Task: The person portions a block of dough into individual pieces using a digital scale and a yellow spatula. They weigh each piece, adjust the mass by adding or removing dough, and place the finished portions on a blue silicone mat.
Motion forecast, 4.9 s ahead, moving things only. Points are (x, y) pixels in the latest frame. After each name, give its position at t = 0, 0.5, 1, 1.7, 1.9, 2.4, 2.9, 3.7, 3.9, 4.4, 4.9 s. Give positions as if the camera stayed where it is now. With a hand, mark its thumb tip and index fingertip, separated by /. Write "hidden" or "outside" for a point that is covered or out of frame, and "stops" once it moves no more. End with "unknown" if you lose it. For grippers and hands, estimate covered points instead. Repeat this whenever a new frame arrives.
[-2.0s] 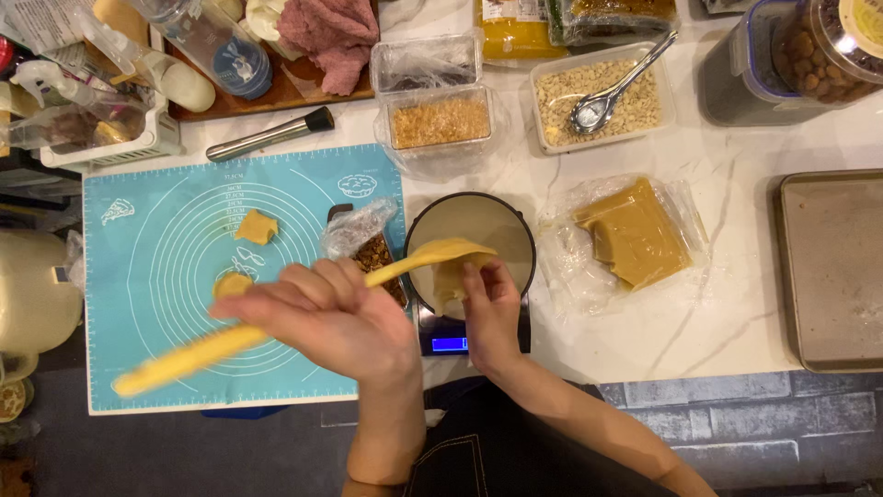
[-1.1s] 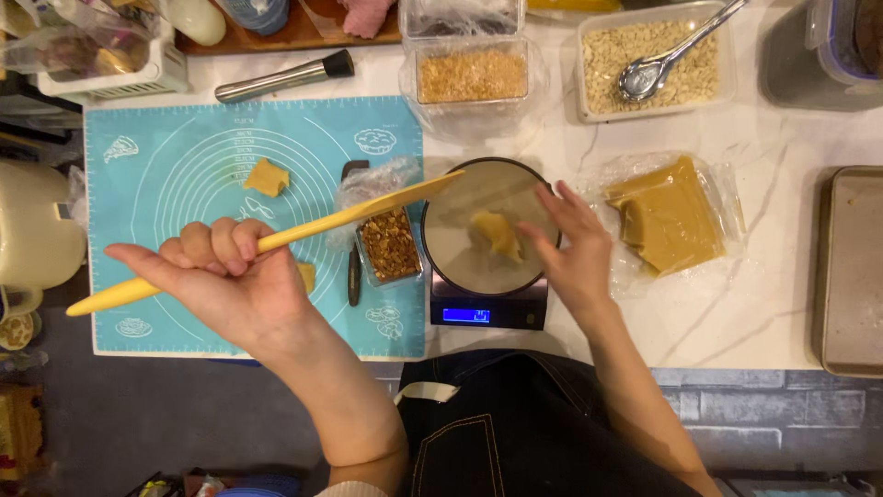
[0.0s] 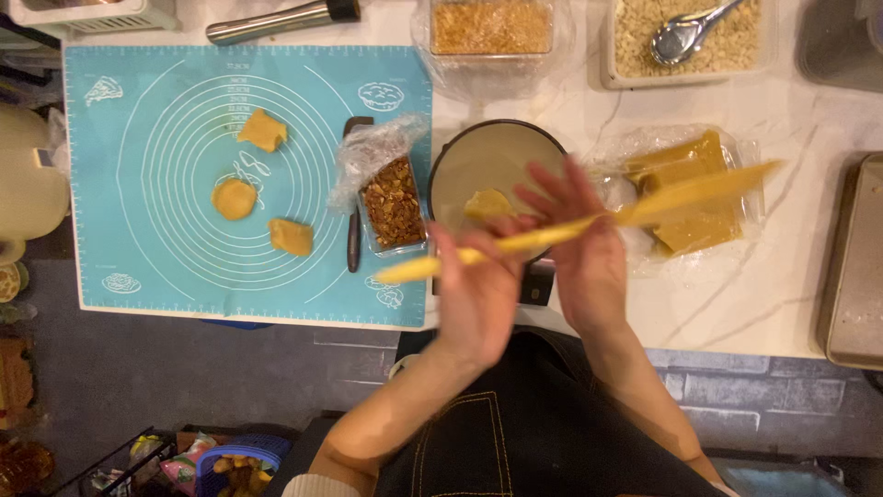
yellow silicone spatula: (586, 225) (615, 223) (619, 211) (588, 241) (590, 249) (594, 258) (594, 259) (588, 265) (589, 264) (582, 265) (616, 255)
small dark gray spatula: (355, 200) (355, 200) (358, 207) (463, 232) (468, 227) (461, 226) (449, 231) (454, 226) (455, 226) (465, 234) (455, 257)
left hand: (428, 221)/(486, 255) (465, 311)/(472, 267) (363, 241)/(346, 227) (427, 291)/(429, 250) (437, 281)/(438, 243) (421, 280)/(428, 242) (397, 275)/(414, 238) (390, 262)/(420, 227) (392, 265)/(422, 230) (403, 271)/(435, 232) (411, 283)/(419, 285)
right hand: (606, 220)/(570, 164) (634, 206)/(575, 200) (604, 212)/(567, 209) (582, 235)/(554, 222) (584, 244)/(556, 230) (589, 258)/(557, 254) (593, 260)/(576, 281) (583, 272)/(557, 278) (582, 272)/(559, 275) (573, 270)/(574, 291) (612, 257)/(612, 284)

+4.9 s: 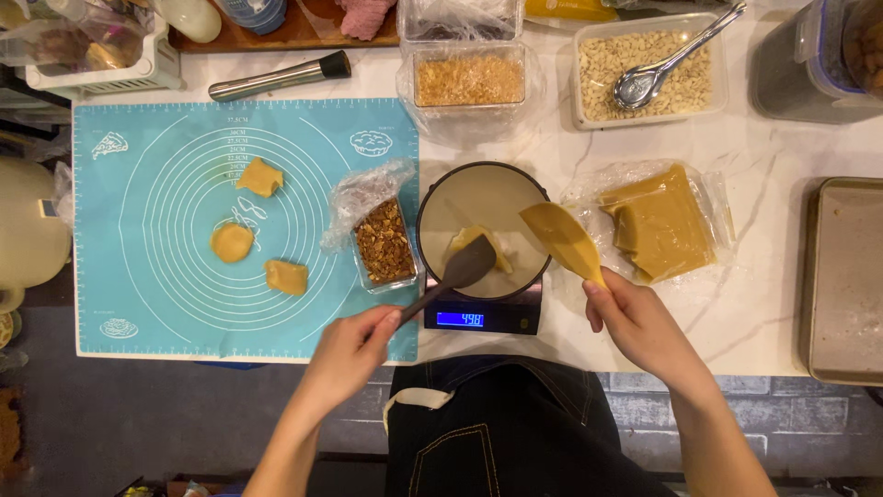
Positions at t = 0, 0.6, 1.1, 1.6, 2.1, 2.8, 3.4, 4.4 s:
yellow silicone spatula: (593, 280) (587, 283) (578, 296) (562, 296) (577, 291) (596, 285) (625, 268) (595, 320)
small dark gray spatula: (439, 289) (420, 295) (452, 294) (460, 284) (419, 298) (296, 279) (337, 280) (337, 280)
yellow dough piece: (477, 248) (477, 248) (477, 248) (477, 248) (477, 248) (477, 248) (477, 248) (347, 217)
left hand: (398, 315)/(406, 316) (383, 322)/(385, 309) (416, 339)/(424, 305) (420, 329)/(425, 297) (382, 324)/(382, 316) (288, 343)/(278, 320) (394, 285)/(380, 256) (349, 207)/(383, 167)
right hand: (589, 282)/(592, 308) (579, 285)/(582, 310) (572, 286)/(536, 290) (548, 292)/(534, 309) (570, 288)/(545, 292) (590, 278)/(558, 266) (624, 267)/(590, 239) (602, 310)/(583, 280)

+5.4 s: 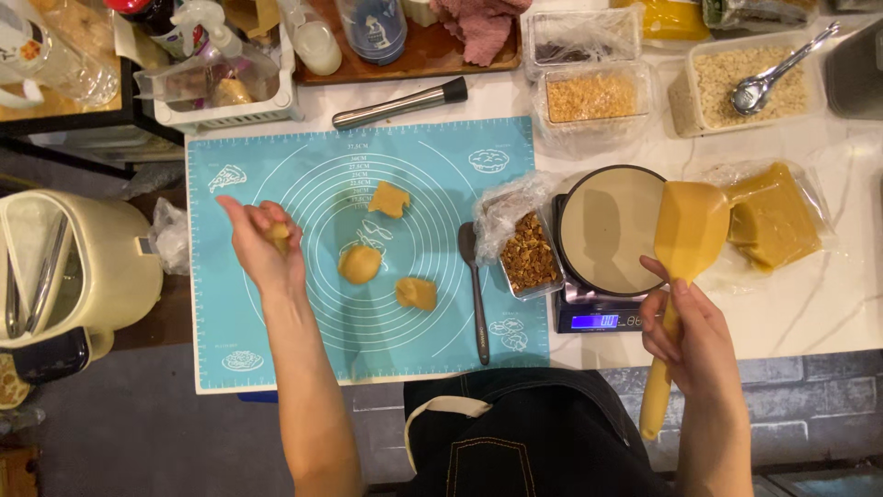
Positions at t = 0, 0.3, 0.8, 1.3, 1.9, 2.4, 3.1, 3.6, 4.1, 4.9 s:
yellow silicone spatula: (677, 297) (702, 300) (646, 295) (729, 217) (720, 190) (819, 194) (844, 172) outside outside outside
yellow dough piece: (279, 233) (321, 207) (312, 184) stops
left hand: (215, 205)/(262, 226) (296, 189)/(325, 190) (539, 323)/(562, 280) (764, 193)/(714, 236) (727, 154)/(701, 203) (863, 219)/(768, 209) outside/(847, 178) outside outside outside
right hand: (682, 282)/(645, 262) (713, 282)/(672, 265) (704, 266)/(684, 256) (762, 304)/(725, 288) (727, 204)/(719, 201) (736, 203)/(730, 196) (713, 187)/(703, 187) (800, 183)/(788, 162) (799, 215)/(799, 204) (792, 206)/(804, 179)

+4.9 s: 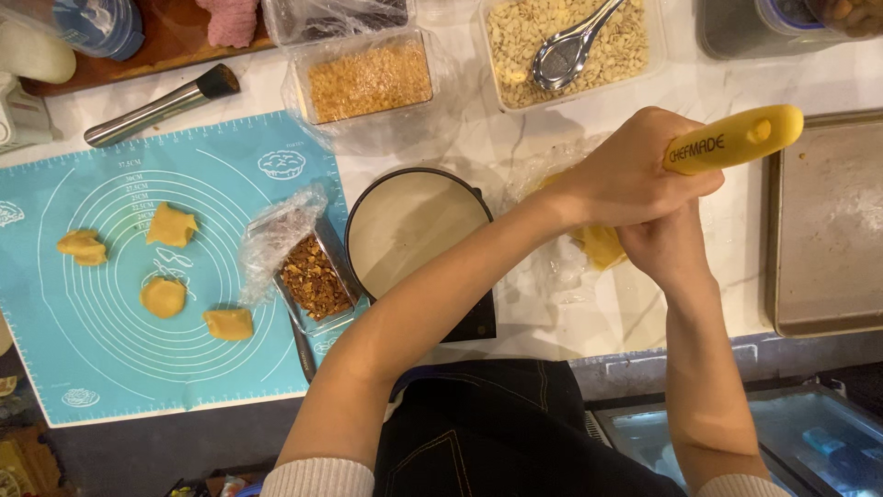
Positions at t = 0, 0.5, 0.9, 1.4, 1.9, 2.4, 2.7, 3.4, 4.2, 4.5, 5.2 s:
yellow silicone spatula: (669, 157) (660, 156) (638, 156) (637, 142) (656, 155) (606, 162) (545, 152) (485, 113) (342, 314) outside (388, 486)
yellow dough piece: hidden hidden hidden hidden hidden hidden (569, 210) (572, 208) (544, 304) (478, 314) (399, 299)
left hand: (716, 182)/(678, 181) (707, 178)/(685, 182) (681, 174)/(655, 175) (679, 161)/(649, 163) (685, 175)/(661, 177) (643, 192)/(633, 196) (574, 158)/(540, 159) (493, 91)/(467, 116) (240, 270)/(310, 326) outside outside
right hand: (612, 205)/(624, 172) (617, 202)/(624, 175) (612, 200)/(613, 182) (608, 196)/(610, 189) (634, 201)/(630, 189) (620, 201)/(615, 182) (622, 196)/(618, 166) (622, 195)/(623, 163) (508, 278)/(565, 212) (449, 296)/(470, 254) (444, 295)/(421, 262)

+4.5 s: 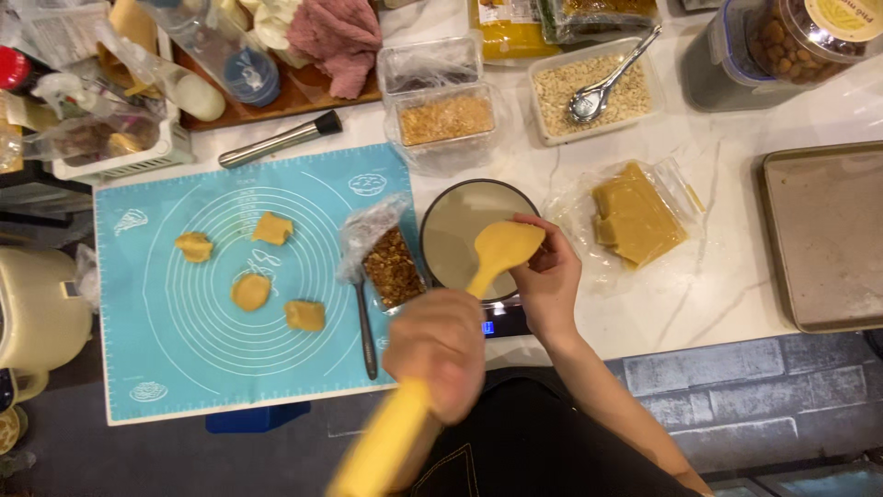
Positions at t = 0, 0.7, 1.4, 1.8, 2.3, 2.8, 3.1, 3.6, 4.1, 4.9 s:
yellow silicone spatula: (448, 331) (477, 363) (274, 197) (328, 192) (333, 197) (361, 200) (318, 206) (118, 288) (80, 408) (74, 403)
yellow dough piece: (531, 253) (460, 257) (486, 260) (492, 241) (497, 232) (497, 232) (497, 232) (500, 229) (230, 216) (213, 219)
left hand: (426, 348)/(434, 355) (524, 438)/(495, 429) (171, 164)/(227, 212) (242, 164)/(267, 195) (251, 166)/(275, 199) (273, 177)/(303, 213) (216, 201)/(268, 232) (28, 385)/(71, 354) outside/(40, 482) outside/(23, 475)
right hand: (502, 250)/(518, 215) (495, 257)/(473, 237) (475, 270)/(507, 218) (501, 239)/(527, 198) (551, 247)/(572, 217) (537, 252)/(546, 229) (510, 260)/(530, 227) (488, 233)/(503, 200) (230, 224)/(219, 203) (194, 300)/(172, 264)

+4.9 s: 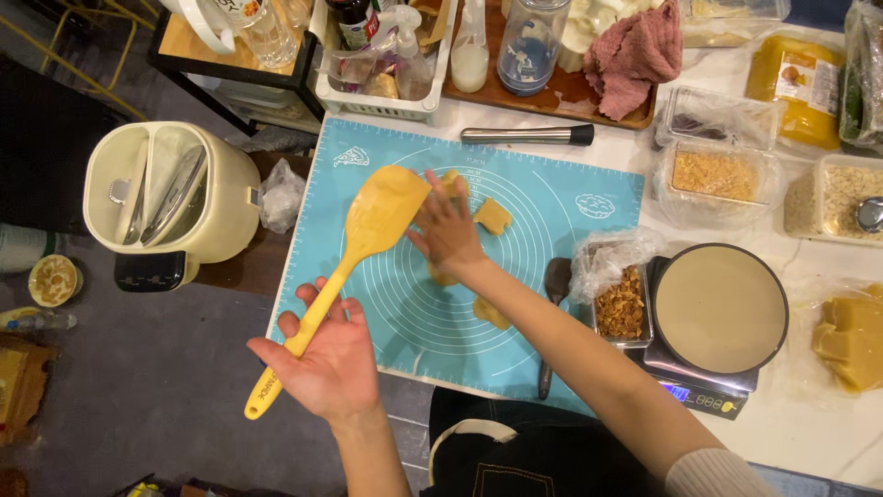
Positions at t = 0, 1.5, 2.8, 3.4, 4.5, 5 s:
yellow silicone spatula: (335, 283) (494, 291) outside outside outside outside
left hand: (250, 344)/(288, 330) (400, 250)/(448, 308) outside outside outside outside
right hand: (405, 232)/(407, 191) (620, 385)/(630, 356) (816, 412)/(839, 416) (812, 412)/(835, 424) (880, 423)/outside (870, 417)/outside

